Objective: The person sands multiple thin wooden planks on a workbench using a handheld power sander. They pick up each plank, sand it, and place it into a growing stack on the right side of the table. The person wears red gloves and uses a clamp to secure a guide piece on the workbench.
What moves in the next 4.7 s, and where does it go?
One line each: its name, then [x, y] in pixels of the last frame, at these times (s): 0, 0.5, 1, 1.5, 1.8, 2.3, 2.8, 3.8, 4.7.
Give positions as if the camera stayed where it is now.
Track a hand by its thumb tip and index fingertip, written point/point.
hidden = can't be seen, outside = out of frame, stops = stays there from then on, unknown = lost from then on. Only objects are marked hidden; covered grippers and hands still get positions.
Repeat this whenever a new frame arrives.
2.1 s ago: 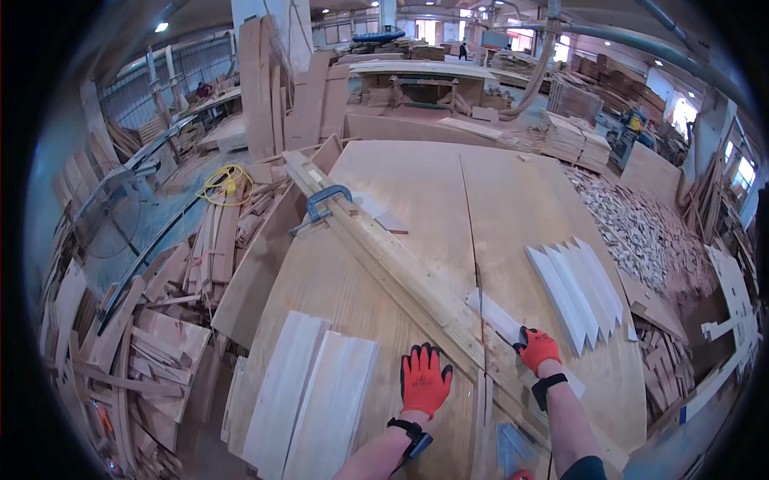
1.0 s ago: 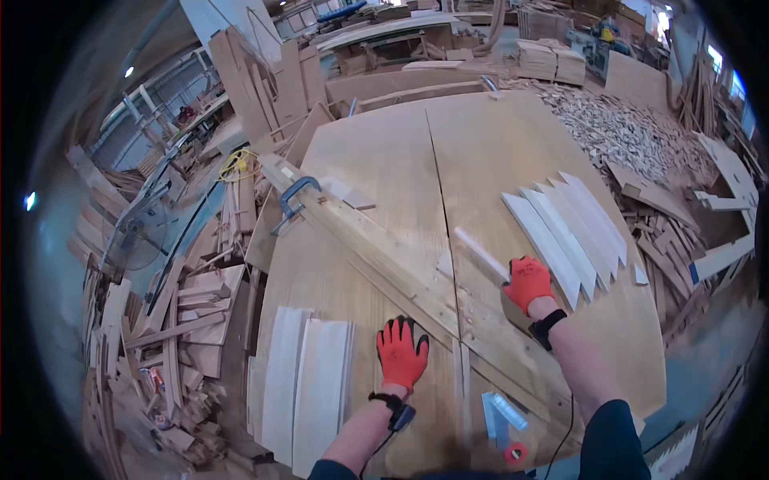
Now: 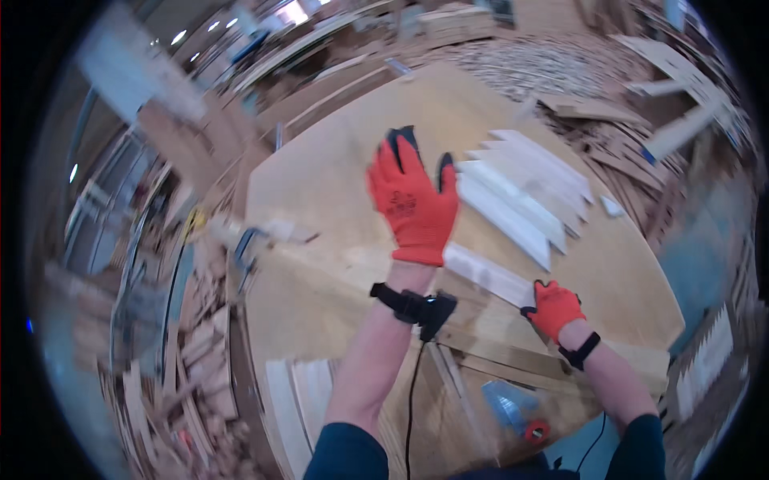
pale pinkish wooden plank: [487, 275] [396, 253] [373, 247] [365, 230] [359, 202] [350, 167] [345, 161] [340, 155] [334, 151]
sliding plywood saw table with clamped guide: [415, 270] [415, 270] [415, 270] [404, 259] [399, 227] [385, 189] [377, 183] [359, 173] [364, 157]
left hand: [469, 182]/[447, 149] [378, 281]/[369, 262] [372, 266]/[364, 254] [353, 242]/[346, 232] [350, 210]/[344, 204] [344, 172]/[341, 169] [341, 166]/[336, 162] [340, 158]/[333, 156] [335, 158]/[324, 150]
right hand: [526, 314]/[542, 289] [458, 283]/[460, 258] [436, 272]/[432, 253] [443, 281]/[449, 266] [429, 239]/[437, 227] [409, 186]/[418, 177] [402, 176]/[412, 168] [393, 154]/[396, 138] [357, 152]/[356, 140]

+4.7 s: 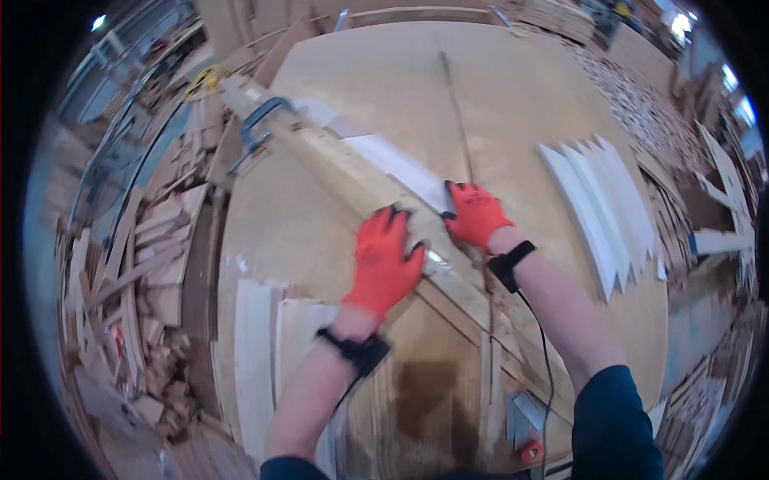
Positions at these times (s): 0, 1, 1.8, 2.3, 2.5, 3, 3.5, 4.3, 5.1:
pale pinkish wooden plank: [406, 170] [618, 185] stops
pale greyish wooden plank: hidden [288, 365] [254, 353] [554, 257] [552, 281] [528, 273] [524, 278] [522, 277] [518, 282]
sliding plywood saw table with clamped guide: [454, 222] [454, 222] [454, 222] [454, 222] [454, 222] [454, 222] [444, 239] [445, 235] [438, 233]
left hand: [415, 248]/[401, 213] [286, 386]/[249, 365] [261, 356]/[259, 332] [488, 275]/[489, 241] [397, 282]/[378, 257] [394, 285]/[375, 261] [391, 281]/[370, 259] [398, 275]/[377, 252] [397, 281]/[376, 258]
right hand: [446, 218]/[452, 189] [640, 248]/[642, 229] [578, 292]/[581, 262] [587, 293]/[586, 271] [583, 313]/[583, 289] [538, 302]/[541, 273] [526, 304]/[532, 279] [522, 296]/[529, 277] [520, 302]/[529, 283]

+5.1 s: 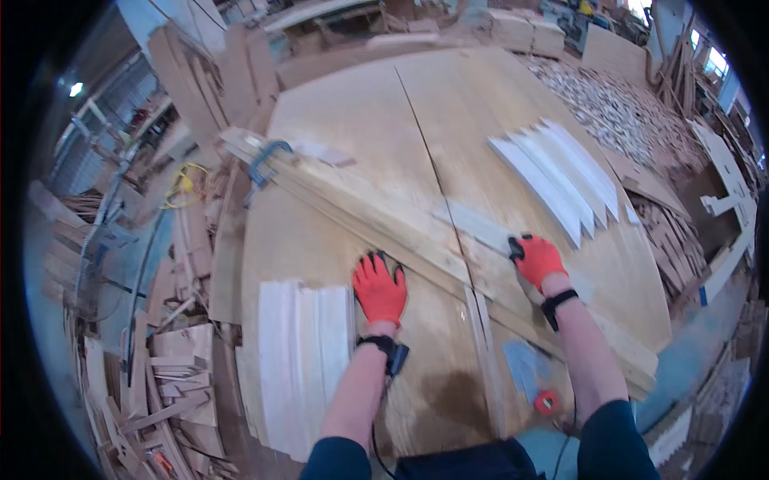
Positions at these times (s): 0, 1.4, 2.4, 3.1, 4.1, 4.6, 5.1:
pale greyish wooden plank: [511, 244] [566, 391] [465, 358] [438, 337] [385, 189] [376, 177] [386, 200]
sliding plywood saw table with clamped guide: [427, 222] [456, 360] [456, 360] [456, 360] [409, 216] [398, 200] [414, 229]
small greyish wood offcut: [441, 211] [473, 357] hidden hidden hidden hidden hidden
left hand: [401, 270]/[378, 254] [484, 370]/[465, 357] [432, 392]/[428, 369] [419, 340]/[406, 319] [384, 199]/[376, 191] [378, 188]/[370, 181] [386, 212]/[377, 203]
right hand: [519, 260]/[521, 242] [584, 442]/[605, 413] [520, 400]/[521, 377] [516, 389]/[515, 367] [468, 251]/[467, 233] [455, 233]/[455, 217] [471, 266]/[473, 249]

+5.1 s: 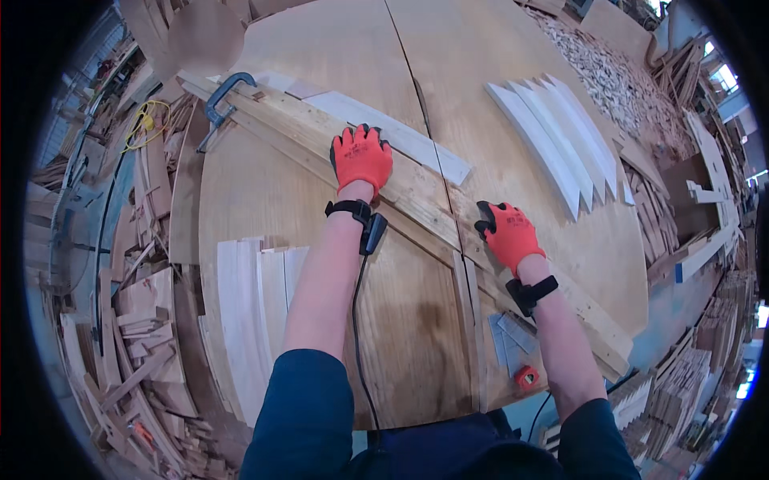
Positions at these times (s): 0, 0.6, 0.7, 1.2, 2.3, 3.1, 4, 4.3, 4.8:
pale greyish wooden plank: [387, 130] [411, 241] [407, 258] [414, 323] [648, 247] [625, 236] stops
whitish wooden plank: hidden hidden hidden [345, 462] [324, 471] [524, 401] [534, 377] [527, 376] [518, 364]
sliding plywood saw table with clamped guide: [418, 172] [437, 279] [446, 333] [446, 333] [446, 333] [446, 333] [446, 333] [446, 342] [440, 339]
small greyish wood offcut: [455, 168] [465, 245] [466, 254] [547, 202] hidden hidden hidden hidden hidden
left hand: [385, 145]/[373, 131] [403, 260]/[389, 243] [405, 274]/[392, 256] [434, 376]/[415, 350] [330, 461]/[305, 446] [546, 425]/[567, 415] [385, 386]/[360, 372] [386, 382]/[361, 368] [385, 375]/[361, 361]
right hand: [485, 231]/[490, 209] [481, 296]/[497, 273] [480, 303]/[499, 283] [537, 296]/[552, 266] [645, 303]/[654, 281] [580, 383]/[569, 364] [553, 389]/[558, 365] [521, 380]/[535, 357] [512, 368]/[523, 345]

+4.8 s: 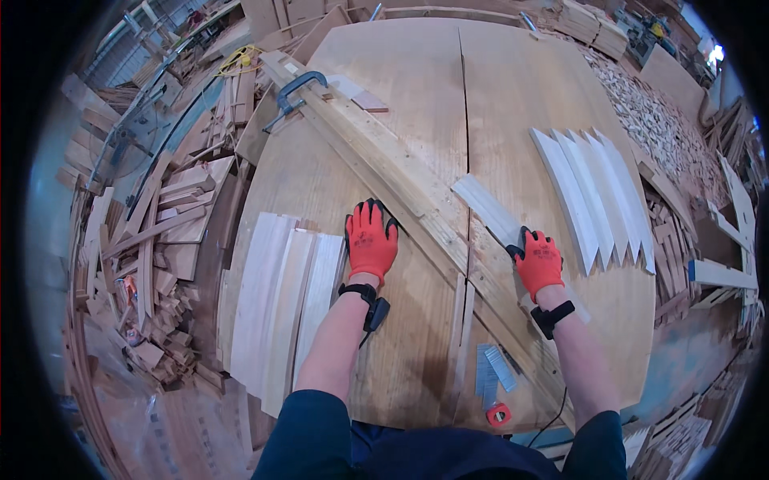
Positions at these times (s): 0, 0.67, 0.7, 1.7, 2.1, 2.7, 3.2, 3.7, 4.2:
whitish wooden plank: [520, 242] [516, 244] [516, 243] [518, 243] [507, 293] [520, 359] [516, 388] [502, 371] [420, 307]
sliding plywood saw table with clamped guide: [447, 202] [446, 197] [447, 196] [446, 198] [439, 225] [433, 332] stops
small whitish wood offcut: hidden hidden hidden [460, 186] [460, 186] [460, 186] [438, 278] hidden hidden
left hand: [391, 224]/[373, 204] [397, 220]/[380, 199] [397, 221]/[380, 199] [398, 223]/[381, 203] [385, 272]/[367, 251] [385, 333]/[366, 314] [456, 342]/[449, 323] [473, 401]/[480, 382] [400, 358]/[394, 336]
right hand: [516, 257]/[527, 232] [516, 253]/[525, 235] [516, 252]/[524, 234] [513, 249]/[526, 234] [500, 292]/[520, 278] [509, 377]/[524, 352] [517, 441]/[542, 421] [509, 423]/[536, 403] [471, 357]/[473, 337]

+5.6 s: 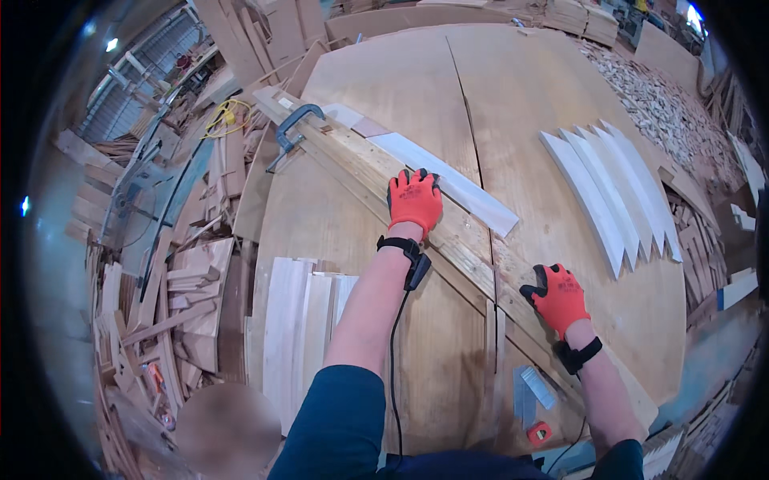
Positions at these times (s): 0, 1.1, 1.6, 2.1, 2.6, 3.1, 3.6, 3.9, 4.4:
whitish wooden plank: [445, 178] [442, 174] [442, 176] [430, 173] [402, 146] [397, 140] [442, 102] [474, 78] [531, 40]
sliding plywood saw table with clamped guide: [466, 222] [464, 224] [464, 225] [451, 212] [438, 193] stops
small whitish wood offcut: hidden [496, 222] [496, 222] [501, 216] [527, 74] hidden hidden hidden hidden
left hand: [435, 190]/[427, 177] [441, 190]/[433, 173] [441, 192]/[431, 175] [438, 190]/[428, 180] [434, 195]/[410, 176] [358, 305]/[310, 285] [344, 306]/[311, 299] [351, 305]/[318, 298] [303, 271]/[282, 253]
right hand: [527, 293]/[540, 272] [516, 290]/[531, 274] [514, 293]/[531, 278] [508, 230]/[524, 211] [538, 88]/[544, 74] [454, 167]/[450, 143] unknown

